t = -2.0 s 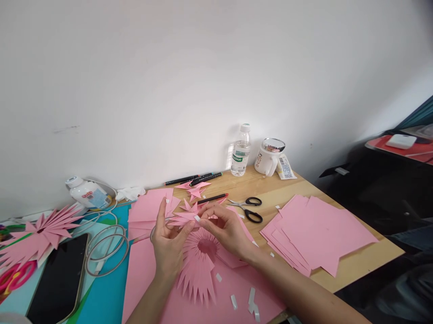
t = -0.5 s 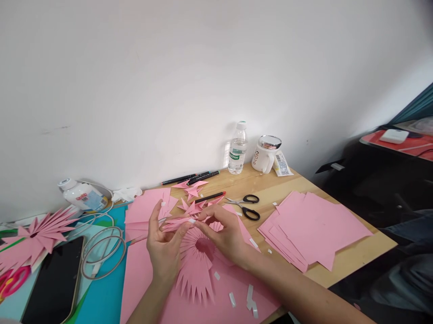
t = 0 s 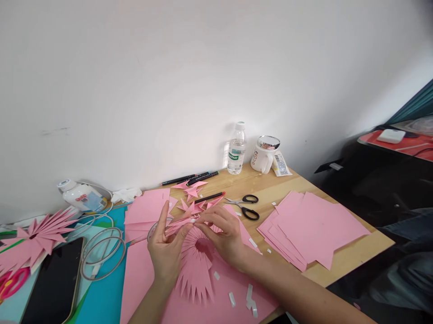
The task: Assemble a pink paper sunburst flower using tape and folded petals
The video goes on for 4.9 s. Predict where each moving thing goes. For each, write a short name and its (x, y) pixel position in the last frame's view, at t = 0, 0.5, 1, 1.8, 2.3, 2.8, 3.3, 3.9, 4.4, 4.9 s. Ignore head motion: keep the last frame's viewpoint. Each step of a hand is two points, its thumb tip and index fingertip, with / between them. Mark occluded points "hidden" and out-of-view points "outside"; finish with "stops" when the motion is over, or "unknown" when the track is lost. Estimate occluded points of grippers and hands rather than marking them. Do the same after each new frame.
small fan of pink folded petals: (179, 226) (180, 226) (180, 226) (194, 229) (185, 222) (180, 222) stops
small white tape piece: (194, 221) (193, 222) (195, 216) (198, 208) (204, 204) (194, 218) (195, 219) stops
white tape strip: hidden hidden hidden (205, 247) (196, 229) (192, 223) stops
right hand: (199, 221)/(197, 225) (198, 222)/(194, 226) (198, 221)/(200, 227) (201, 210)/(203, 217) (208, 208)/(209, 218) (200, 219)/(200, 225) (200, 221)/(200, 226) (199, 222)/(198, 228) (200, 222)/(200, 228) (197, 225)/(204, 227)

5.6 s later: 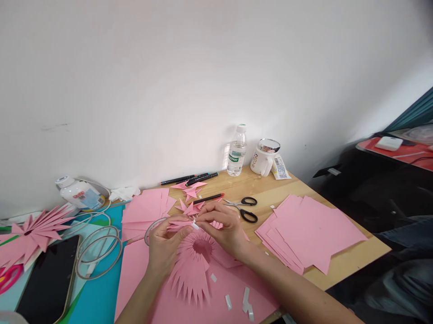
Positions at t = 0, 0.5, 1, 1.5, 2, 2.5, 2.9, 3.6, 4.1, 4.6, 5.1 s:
small fan of pink folded petals: (179, 224) (181, 225) (179, 226) (183, 228) (184, 228) (184, 228) (184, 226) (183, 221) (184, 224) (188, 228) (188, 227)
left hand: (192, 227)/(187, 221) (195, 228)/(191, 224) (192, 226)/(188, 221) (192, 230)/(193, 228) (193, 230)/(194, 227) (192, 229)/(189, 230) (188, 225)/(191, 222) (181, 217)/(181, 217) (190, 222)/(192, 221) (195, 225)/(196, 227) (195, 225)/(196, 228)
right hand: (199, 220)/(195, 224) (201, 223)/(198, 231) (201, 219)/(197, 220) (203, 226)/(197, 228) (201, 225)/(196, 226) (201, 226)/(197, 230) (203, 226)/(200, 234) (244, 321)/outside (202, 221)/(198, 224) (207, 221)/(200, 228) (207, 221)/(201, 228)

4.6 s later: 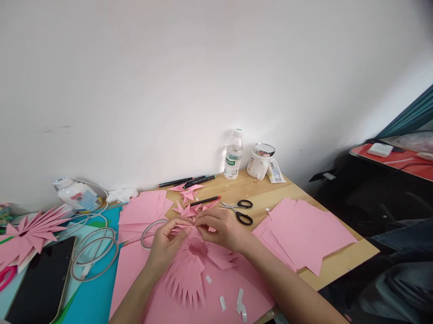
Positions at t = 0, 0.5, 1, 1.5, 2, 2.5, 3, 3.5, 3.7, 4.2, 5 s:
left hand: (191, 227)/(192, 229) (191, 226)/(192, 230) (191, 227)/(192, 231) (191, 226)/(191, 231) (191, 226)/(191, 229) (193, 232)/(195, 234) (192, 232)/(193, 237) stops
right hand: (203, 223)/(196, 230) (203, 223)/(197, 230) (201, 224)/(197, 230) (202, 223)/(198, 231) (200, 224)/(196, 231) (198, 232)/(198, 233) stops

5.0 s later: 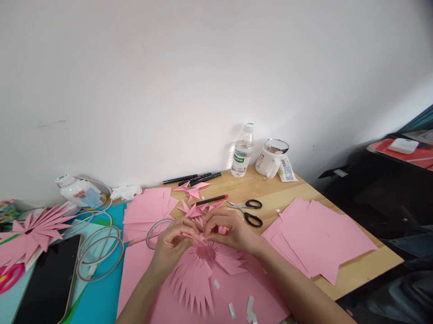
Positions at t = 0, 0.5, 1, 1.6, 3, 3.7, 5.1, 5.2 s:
small fan of pink folded petals: (192, 236) (192, 237) (188, 230) (173, 218) (182, 225) (184, 223) stops
folded pink paper petal: (215, 205) (215, 205) (215, 205) (215, 205) (217, 211) (202, 213) (214, 205) (217, 206)
left hand: (198, 238)/(199, 242) (201, 238)/(201, 241) (186, 223)/(187, 229) (168, 215)/(165, 214) (185, 222)/(183, 227) (193, 227)/(184, 226) (186, 219)/(184, 220) (186, 219)/(183, 219)

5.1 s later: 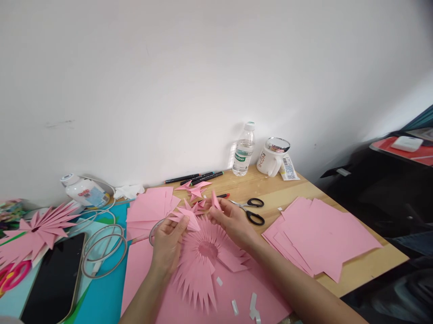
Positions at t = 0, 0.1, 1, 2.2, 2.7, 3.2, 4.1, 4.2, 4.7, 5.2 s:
folded pink paper petal: (216, 202) (219, 203) (208, 208) (195, 215) (197, 219) (201, 224) (200, 220) (199, 220) (195, 216) (195, 216)
left hand: (189, 216)/(186, 217) (189, 216)/(186, 217) (191, 216)/(187, 218) (192, 217)/(189, 222) (195, 220)/(192, 221) (199, 223)/(196, 223) (197, 221)/(195, 220) (197, 221)/(195, 220) stops
right hand: (210, 207)/(208, 207) (209, 208)/(209, 209) (207, 213)/(203, 217) (201, 223)/(195, 215) (203, 223)/(197, 220) (204, 217)/(209, 229) (204, 219)/(202, 222) (204, 222)/(199, 219) (204, 232)/(198, 215) (205, 238)/(198, 215)

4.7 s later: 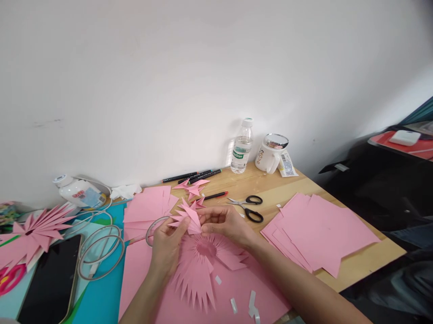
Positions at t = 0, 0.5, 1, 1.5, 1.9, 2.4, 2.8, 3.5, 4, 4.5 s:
small fan of pink folded petals: (186, 220) (185, 220) (185, 220) (184, 219) (182, 220) (180, 230) (187, 240) (182, 219) stops
folded pink paper petal: (192, 216) (192, 216) (191, 216) (191, 217) (190, 218) (189, 228) (196, 237) (189, 223) stops
left hand: (190, 218)/(189, 217) (192, 220)/(189, 218) (192, 222)/(187, 221) (194, 223)/(187, 224) (191, 224)/(185, 222) (190, 230)/(187, 224) (193, 243)/(197, 239) (187, 221)/(182, 226) (187, 219)/(186, 230) (190, 220)/(185, 223)
right hand: (201, 231)/(195, 214) (202, 238)/(195, 214) (200, 232)/(193, 215) (198, 230)/(196, 224) (196, 228)/(195, 227) (202, 227)/(195, 224) (207, 228)/(199, 221) (196, 230)/(193, 226) (197, 227)/(194, 226) (197, 222)/(193, 222)

